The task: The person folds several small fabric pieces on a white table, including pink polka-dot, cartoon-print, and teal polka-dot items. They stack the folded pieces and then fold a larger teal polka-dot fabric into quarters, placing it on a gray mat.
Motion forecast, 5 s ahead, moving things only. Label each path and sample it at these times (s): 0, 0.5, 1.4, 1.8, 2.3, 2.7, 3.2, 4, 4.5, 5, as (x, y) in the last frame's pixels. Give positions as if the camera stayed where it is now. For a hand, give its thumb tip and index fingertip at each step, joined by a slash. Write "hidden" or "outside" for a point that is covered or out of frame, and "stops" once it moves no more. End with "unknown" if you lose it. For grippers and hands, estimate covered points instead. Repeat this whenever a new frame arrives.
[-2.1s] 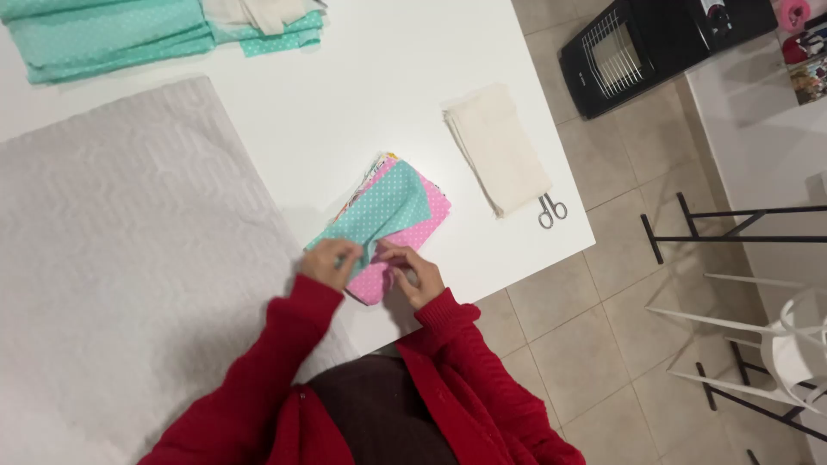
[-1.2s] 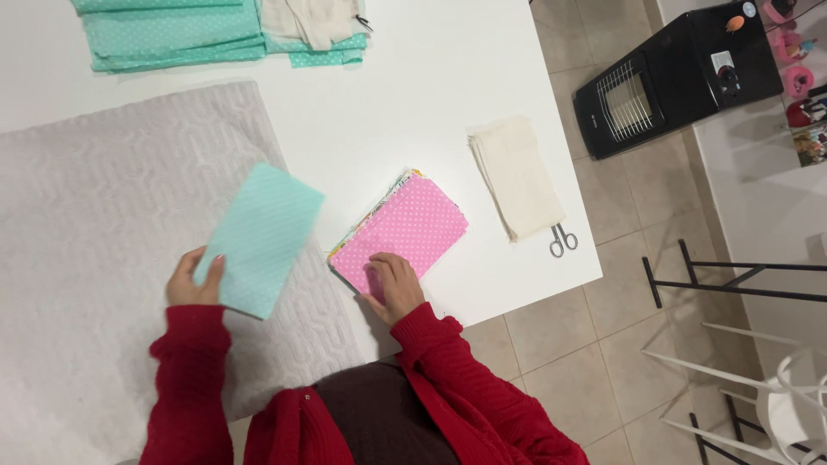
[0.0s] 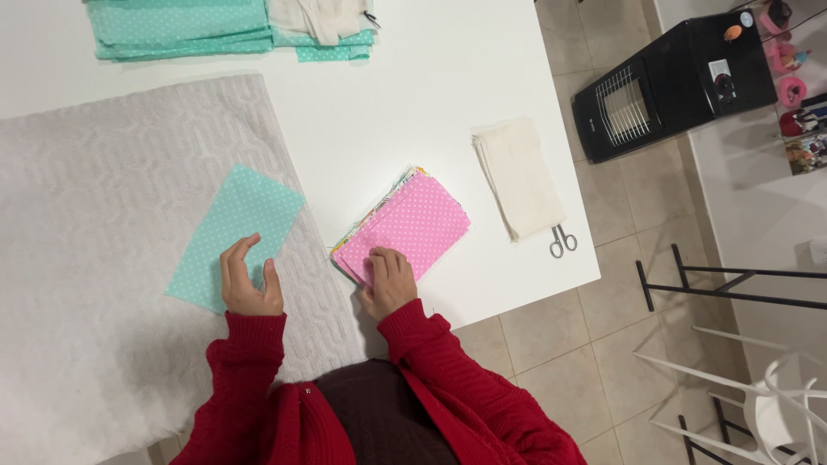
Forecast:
pink polka-dot fabric piece: (406, 234) (393, 278) (390, 265) (388, 275) (396, 290) (403, 279) (399, 300) (387, 292) (388, 296) (390, 300)
left hand: (267, 258)/(257, 239) (349, 282)/(317, 231) (357, 267)/(359, 257) (363, 272)/(366, 259) (370, 282)/(379, 267) (375, 287)/(374, 269) (370, 280)/(372, 270) stops
right hand: (367, 285)/(368, 261) (416, 261)/(416, 249) (380, 278)/(379, 259) (415, 267)/(420, 242) (424, 267)/(418, 260) (431, 265)/(429, 264) (414, 282)/(416, 279) (389, 273)/(395, 265) (386, 279)/(388, 273) (380, 281)/(388, 267)

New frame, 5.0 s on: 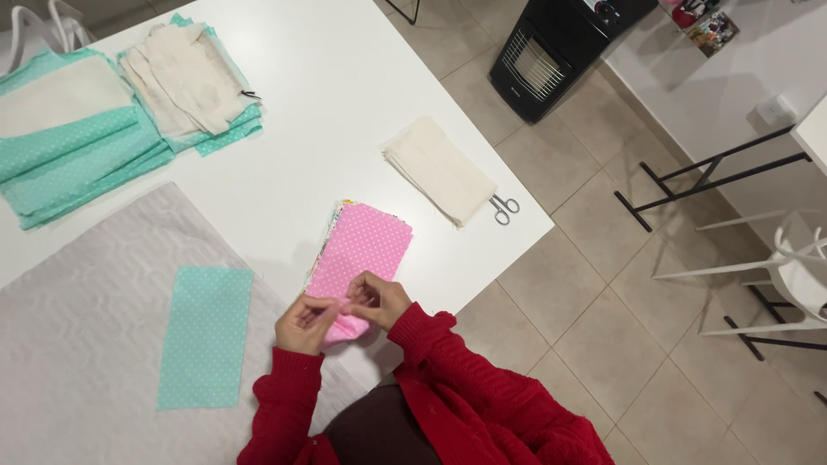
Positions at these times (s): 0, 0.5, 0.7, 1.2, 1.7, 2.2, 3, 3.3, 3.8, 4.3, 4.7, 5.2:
pink polka-dot fabric piece: (344, 324) (315, 312) (292, 309) (293, 316) (336, 310) (334, 312) (338, 310) (350, 312) (339, 324) (332, 333) (364, 327) (347, 259)
left hand: (339, 311)/(332, 302) (286, 299)/(276, 307) (262, 303)/(254, 306) (265, 308)/(255, 311) (296, 311)/(284, 287) (299, 312)/(289, 289) (305, 315)/(296, 291) (346, 306)/(339, 300) (343, 322)/(331, 315) (341, 337)/(338, 338) (318, 343)/(314, 343) (314, 297)/(301, 294)
right hand: (345, 309)/(348, 294) (343, 318)/(347, 311) (346, 359)/(362, 369) (350, 364)/(343, 353) (350, 311)/(351, 293) (361, 290)/(372, 274) (359, 286)/(367, 271) (355, 296)/(364, 280) (345, 317)/(353, 301) (347, 359)/(338, 322) (405, 315)/(403, 303) (360, 212)/(361, 205)

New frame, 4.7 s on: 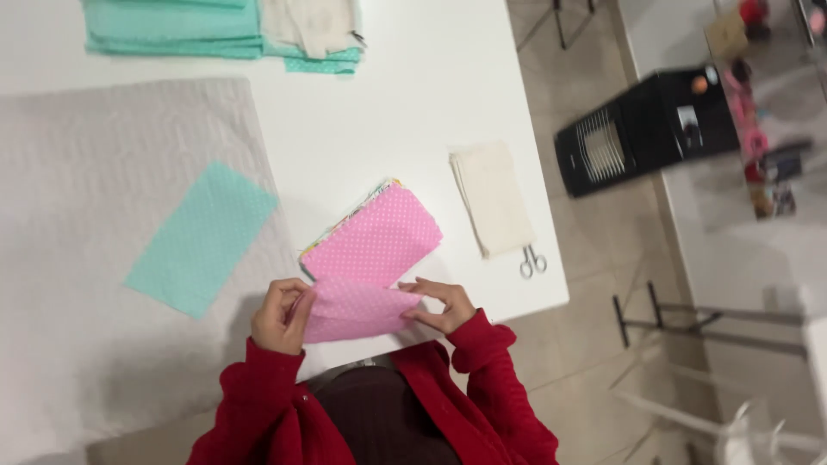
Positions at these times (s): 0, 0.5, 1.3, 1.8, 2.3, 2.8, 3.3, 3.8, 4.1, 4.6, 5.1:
pink polka-dot fabric piece: (360, 311) (362, 222) (362, 196) (362, 193) (360, 197) (381, 206) (390, 189) (383, 207) stops
stack of pink polka-dot fabric: (373, 242) (373, 242) (373, 242) (373, 242) (362, 237) (361, 226) (360, 205) (358, 216) (361, 218) stops
stack of cartoon-print fabric: (349, 216) (349, 216) (349, 216) (349, 216) (344, 203) (356, 192) (394, 225) (365, 194) stops
stack of cream fabric: (491, 199) (491, 199) (491, 199) (491, 199) (486, 183) (488, 171) stops
left hand: (312, 303)/(309, 301) (323, 259)/(312, 249) (365, 229)/(340, 207) (362, 227)/(344, 203) (398, 259)/(392, 223) (390, 254)/(393, 223) (381, 220)/(381, 212) (375, 224)/(377, 220) (368, 222)/(364, 209) (396, 236)/(388, 231) (390, 244)/(389, 226)
right hand: (403, 321)/(407, 308) (403, 205)/(408, 200) (398, 199)/(401, 187) (395, 197)/(399, 181) (457, 203)/(458, 179) (468, 204)/(462, 178) (513, 245)/(511, 219) (423, 213)/(410, 212) (427, 219)/(416, 219) (425, 227)/(421, 233) (424, 230)/(423, 232)

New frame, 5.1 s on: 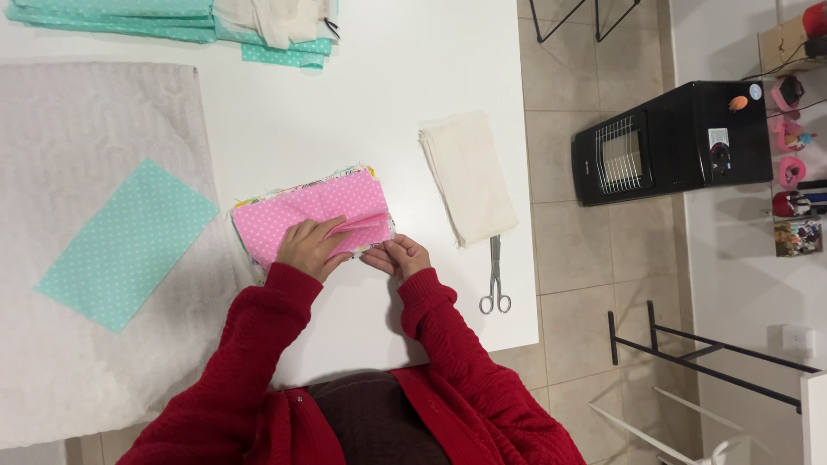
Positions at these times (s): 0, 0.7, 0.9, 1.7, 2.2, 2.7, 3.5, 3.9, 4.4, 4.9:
pink polka-dot fabric piece: (314, 217) (307, 215) (318, 225) (381, 311) stops
stack of pink polka-dot fabric: (314, 218) (307, 215) (318, 225) (381, 311) stops
cartoon-print fabric piece: hidden (322, 213) (322, 213) (322, 213) (322, 213) (325, 204) (318, 201) (331, 197) (323, 202) (327, 203)
left hand: (346, 253)/(346, 234) (336, 237)/(338, 230) (344, 289)/(353, 273) (335, 324)/(327, 306) (283, 223)/(262, 191) (285, 221)/(274, 205) (273, 214)/(270, 207) (270, 224)/(268, 217) (274, 226)/(268, 222) (271, 219)/(261, 200)
right hand: (388, 240)/(387, 242) (393, 197)/(362, 213) (369, 187)/(366, 193) (420, 305)/(422, 309) (357, 252)/(352, 228) (326, 262)/(313, 227) unknown

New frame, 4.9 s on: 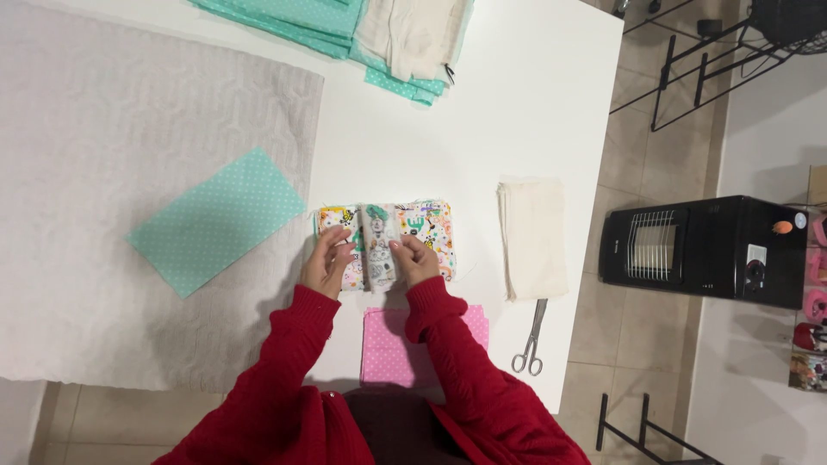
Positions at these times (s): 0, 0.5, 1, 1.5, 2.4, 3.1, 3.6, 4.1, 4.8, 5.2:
pink polka-dot fabric piece: (406, 346) (406, 346) (406, 346) (406, 346) (406, 346) (406, 346) (406, 346) (423, 353) (443, 336) (420, 341)
stack of pink polka-dot fabric: (406, 346) (406, 346) (406, 346) (406, 346) (406, 346) (406, 346) (406, 346) (423, 353) (443, 336) (420, 341)
cartoon-print fabric piece: (394, 242) (389, 242) (444, 277) (433, 286) (438, 305) (415, 321) (351, 315) (370, 336) (355, 336) (361, 361)
left hand: (346, 249)/(342, 228) (338, 216)/(349, 215) (434, 276)/(444, 275) (423, 267)/(408, 267) (417, 295)/(421, 266) (439, 301)/(441, 290) (350, 274)/(355, 278) (374, 304)/(374, 309) (354, 302)/(359, 306) (383, 334)/(381, 340)
right hand: (388, 241)/(387, 245) (400, 259)/(387, 259) (478, 268)/(456, 253) (449, 285)/(440, 284) (464, 301)/(460, 298) (426, 297)/(435, 315) (469, 331)/(467, 319) (473, 366)/(488, 344) (469, 383)/(470, 372) (430, 347)/(424, 328)

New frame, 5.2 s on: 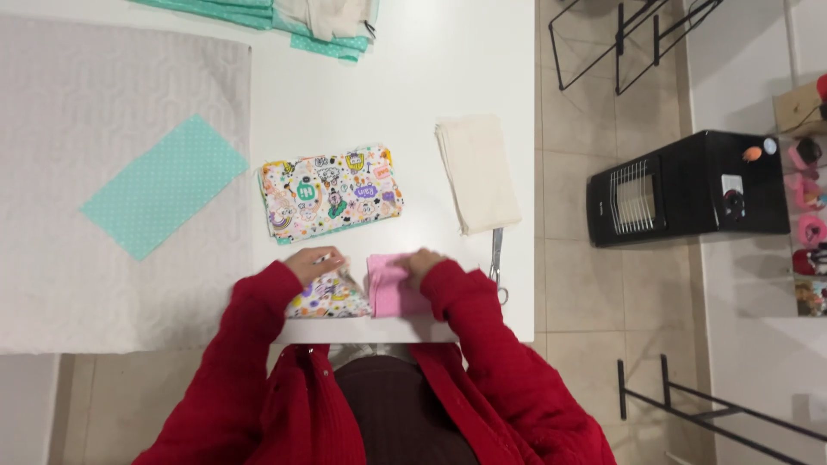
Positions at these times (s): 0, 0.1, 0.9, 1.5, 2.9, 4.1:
pink polka-dot fabric piece: (395, 285) (393, 281) (391, 280) (395, 285) (388, 242) (388, 242)
stack of pink polka-dot fabric: (395, 285) (393, 281) (391, 280) (395, 285) (388, 242) (388, 242)
cartoon-print fabric piece: (328, 294) (333, 290) (341, 278) (341, 284) (318, 265) (347, 283)
left hand: (340, 259)/(341, 268) (347, 263)/(347, 270) (350, 242)/(347, 248) (346, 244)/(346, 252) (296, 262)/(300, 245) (325, 283)/(339, 273)
right hand: (403, 285)/(396, 270) (398, 275)/(392, 259) (388, 269)/(385, 246) (389, 276)/(387, 254) (412, 262)/(427, 239) (371, 282)/(382, 272)

